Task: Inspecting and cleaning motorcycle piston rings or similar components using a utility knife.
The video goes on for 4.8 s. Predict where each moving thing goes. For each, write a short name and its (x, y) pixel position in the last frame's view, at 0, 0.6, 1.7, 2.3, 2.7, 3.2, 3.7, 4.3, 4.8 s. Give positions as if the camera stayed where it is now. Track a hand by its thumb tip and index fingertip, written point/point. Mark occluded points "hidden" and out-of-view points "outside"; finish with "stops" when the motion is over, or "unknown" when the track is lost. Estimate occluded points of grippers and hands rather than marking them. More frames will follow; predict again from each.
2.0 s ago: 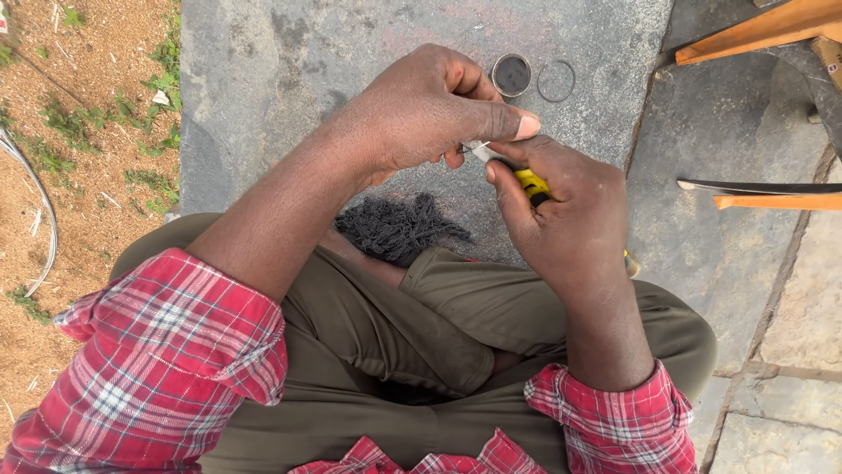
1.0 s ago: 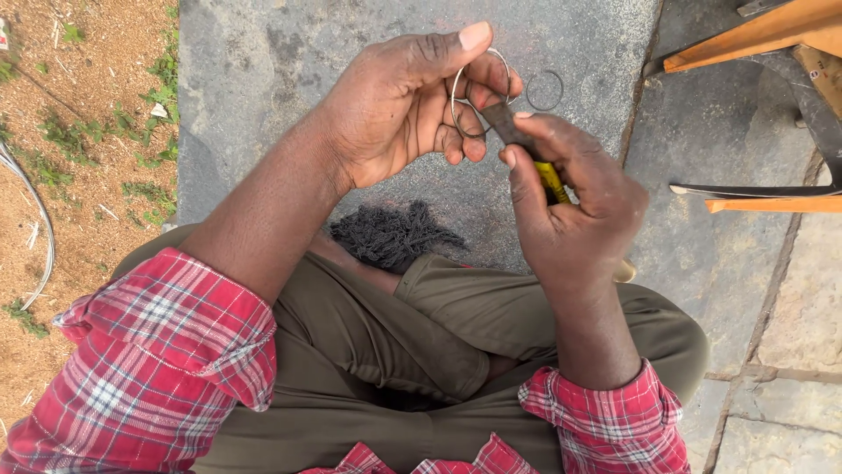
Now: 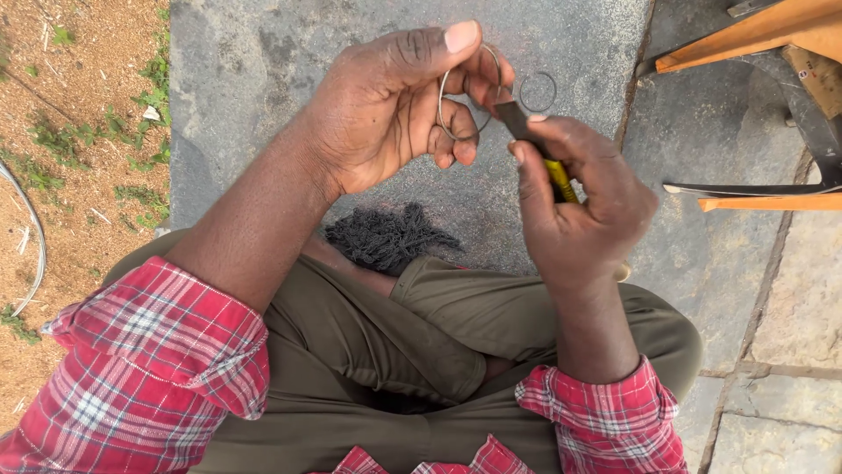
large metal piston ring: (470, 91) hidden (479, 113) (499, 117) (486, 104) (476, 114) (484, 90) stops
yellow utility knife: (558, 176) (538, 182) (547, 179) stops
left hand: (442, 26)/(502, 83) (518, 122)/(507, 112) (506, 98)/(499, 101) (506, 118)/(512, 69) (472, 77)/(509, 80) (469, 76)/(523, 59) (459, 54)/(511, 61) (460, 49)/(509, 58) (452, 46)/(502, 54)
right hand: (524, 145)/(544, 127) (501, 158)/(510, 136) (512, 150)/(520, 135) (512, 146)/(523, 133) (514, 145)/(528, 134) (520, 147)/(533, 134) stops

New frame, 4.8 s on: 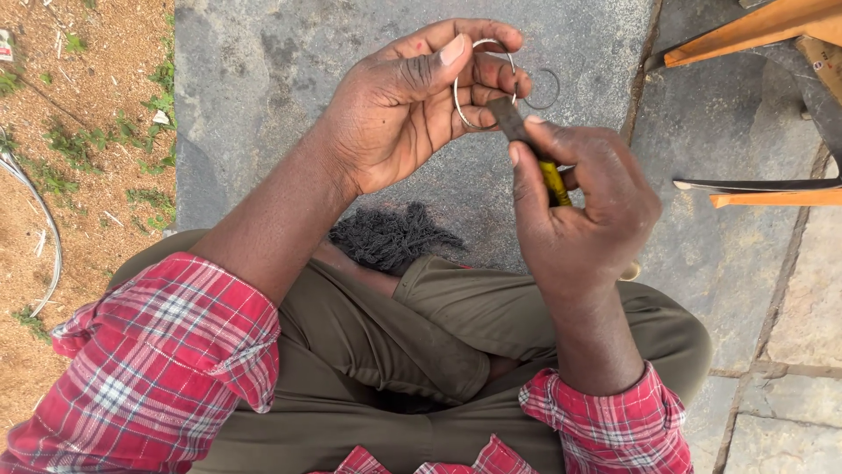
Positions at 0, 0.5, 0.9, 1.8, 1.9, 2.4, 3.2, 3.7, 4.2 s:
large metal piston ring: (484, 84) (486, 84) (486, 84) (487, 88) (489, 83) (524, 112) (521, 104) (523, 103) (525, 111)
left hand: (452, 46)/(502, 52) (449, 42)/(501, 49) (452, 46)/(498, 50) (454, 62)/(497, 54) (456, 62)/(498, 49) (504, 136)/(520, 50) (499, 124)/(506, 48) (499, 124)/(511, 48) (502, 132)/(515, 51)
right hand: (521, 144)/(539, 132) (519, 144)/(536, 138) (523, 143)/(540, 134) (513, 149)/(532, 137) (523, 143)/(540, 131) (521, 142)/(533, 134) (517, 146)/(525, 136) (509, 148)/(519, 131) (505, 152)/(518, 137)

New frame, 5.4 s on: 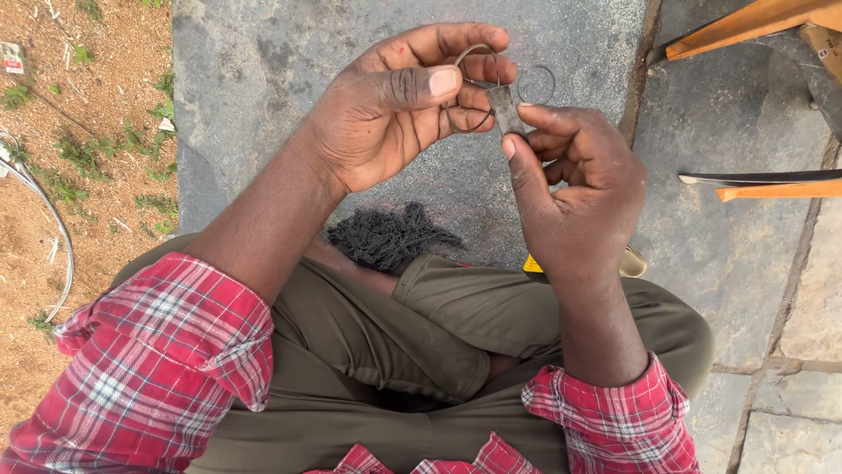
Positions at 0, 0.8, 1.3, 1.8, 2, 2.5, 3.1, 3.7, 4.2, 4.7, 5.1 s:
large metal piston ring: (474, 88) (483, 90) (480, 78) (479, 82) (478, 87) (496, 102) (503, 108) (502, 108) (503, 113) (510, 115) (488, 99)
yellow utility knife: (517, 169) (522, 181) (507, 203) (509, 199) (502, 158) (528, 191) (568, 193) (532, 172) (520, 214) (532, 230) (532, 176)
left hand: (443, 78)/(490, 49) (455, 103)/(492, 47) (452, 101)/(491, 12) (453, 108)/(483, 22) (453, 113)/(481, 26) (475, 133)/(503, 38) (483, 132)/(496, 62) (488, 123)/(492, 70) (489, 134)/(499, 66) (494, 141)/(515, 59) (474, 114)/(495, 37)
right hand: (509, 140)/(525, 114) (501, 143)/(521, 128) (500, 149)/(519, 132) (499, 153)/(520, 135) (496, 151)/(514, 134) (489, 154)/(494, 138) (496, 148)/(499, 131) (486, 151)/(492, 139) (482, 161)/(486, 145) (510, 162)/(494, 146) (494, 147)/(504, 123)

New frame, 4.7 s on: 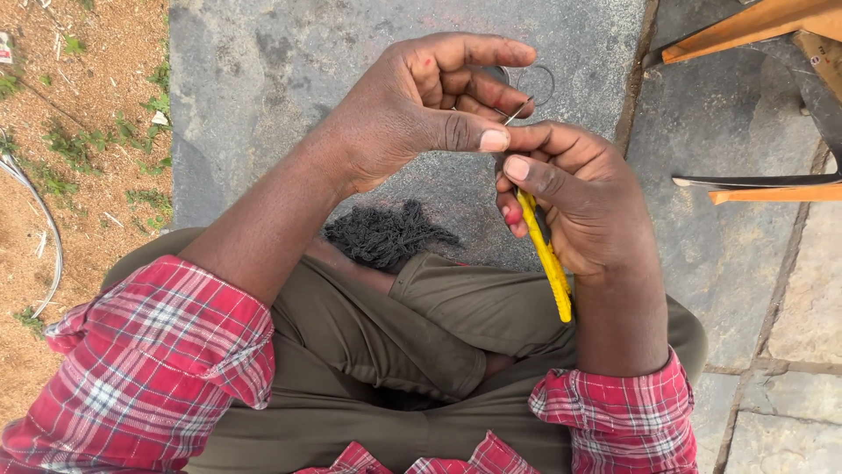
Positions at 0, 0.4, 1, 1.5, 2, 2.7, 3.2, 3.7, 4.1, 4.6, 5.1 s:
large metal piston ring: (517, 113) (495, 97) (485, 83) (496, 127) (488, 136) (534, 129) (531, 139) (537, 150) (507, 116) (504, 125) (495, 92)
yellow utility knife: (537, 230) (538, 176) (558, 192) (539, 170) (534, 184) (519, 203) (590, 155) (590, 154) (566, 173) (560, 182) (562, 184)
left hand: (501, 140)/(523, 57) (482, 112)/(503, 34) (464, 86)/(491, 24) (498, 91)/(493, 129) (495, 109)/(477, 134) (546, 194)/(542, 71) (530, 198)/(563, 91) (540, 211)/(565, 107) (506, 180)/(528, 81) (499, 187)/(529, 88) (489, 155)/(508, 51)
right hand: (516, 162)/(500, 144) (500, 146)/(511, 121) (551, 126)/(569, 98) (540, 114)/(534, 94) (523, 126)/(519, 117) (558, 115)/(537, 111) (534, 133)/(559, 127) (537, 131)/(562, 128) (526, 139)/(544, 131) (519, 141)/(537, 147) (507, 157)/(532, 151)

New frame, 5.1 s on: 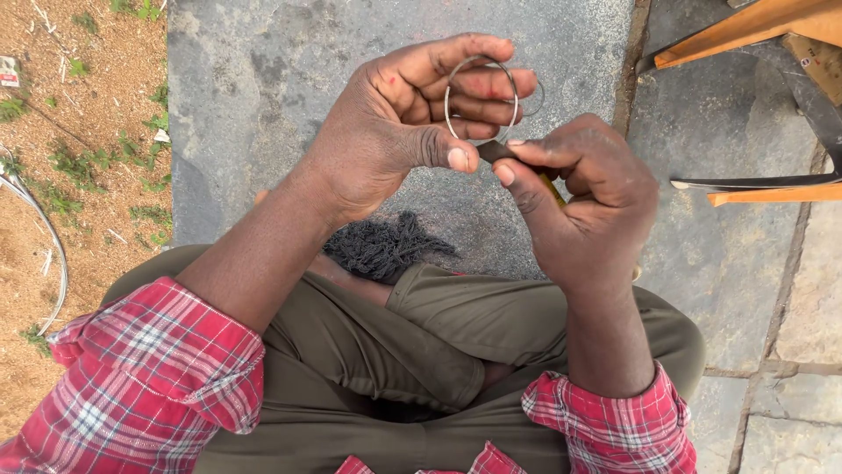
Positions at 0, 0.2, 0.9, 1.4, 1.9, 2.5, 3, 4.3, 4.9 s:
large metal piston ring: (482, 103) (459, 70) (455, 51) (492, 106) (512, 132) (508, 113) (500, 112) (485, 94) (472, 139)
yellow utility knife: (553, 191) (539, 185) (474, 185) stops
black cotton waste wad: (383, 246) (383, 246) (365, 258) (501, 150) (511, 140) (485, 167) (509, 119) (451, 143) (448, 116)
left hand: (477, 165)/(493, 62) (458, 138)/(471, 29) (439, 58)/(465, 78) (484, 104)/(476, 129) (511, 157)/(485, 150) (501, 143)/(483, 147) (492, 124)/(473, 137) (474, 110)/(477, 97) (454, 112)/(457, 99)
right hand: (497, 165)/(522, 160) (525, 143)/(540, 142) (391, 255)/(364, 239) (517, 122)/(515, 109) (524, 119)/(526, 128) (505, 116)/(495, 116) (510, 106)/(529, 126) (517, 125)/(484, 144) (506, 120)/(495, 166)

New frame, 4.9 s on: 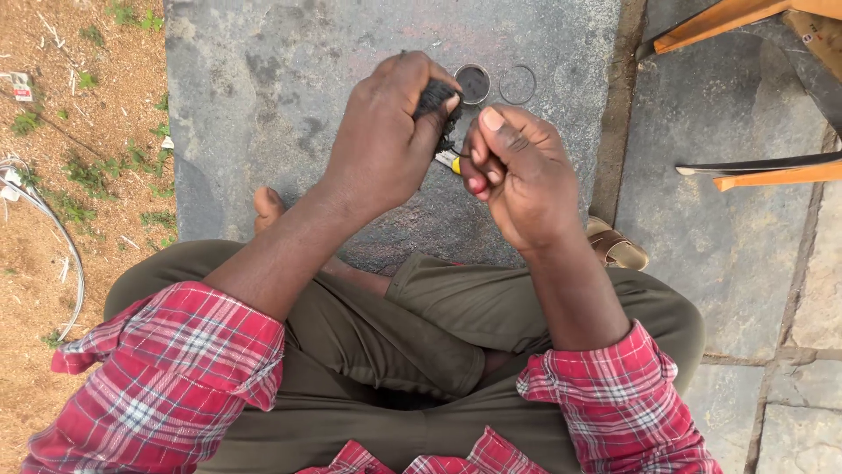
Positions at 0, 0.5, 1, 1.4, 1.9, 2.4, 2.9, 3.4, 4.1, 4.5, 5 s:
large metal piston ring: (463, 132) (460, 118) (484, 116) (475, 101) (482, 161) (499, 104) (463, 141) (471, 150) (493, 129) (506, 104) (539, 69)
black cotton waste wad: (438, 109) (440, 113) (444, 160) (442, 154) (451, 144) (454, 166) (447, 127) (412, 116) (444, 118) (371, 94) (412, 136)
left hand: (446, 107)/(448, 94) (451, 100)/(434, 96) (472, 108)/(474, 104) (461, 101)/(453, 110) (467, 145)/(455, 131) (480, 121)/(475, 124) (451, 130)/(454, 104) (463, 127)/(458, 112) (472, 120)/(450, 102) outside/(387, 17) (462, 126)/(435, 129)
right hand: (495, 111)/(487, 157) (480, 117)/(475, 161) (523, 102)/(507, 143) (499, 109)/(482, 137) (494, 122)/(495, 164) (543, 90)/(512, 122) (470, 126)/(476, 166) (483, 121)/(475, 157) (517, 94)/(496, 117) (541, 84)/(517, 98) (578, 71)/(564, 67)

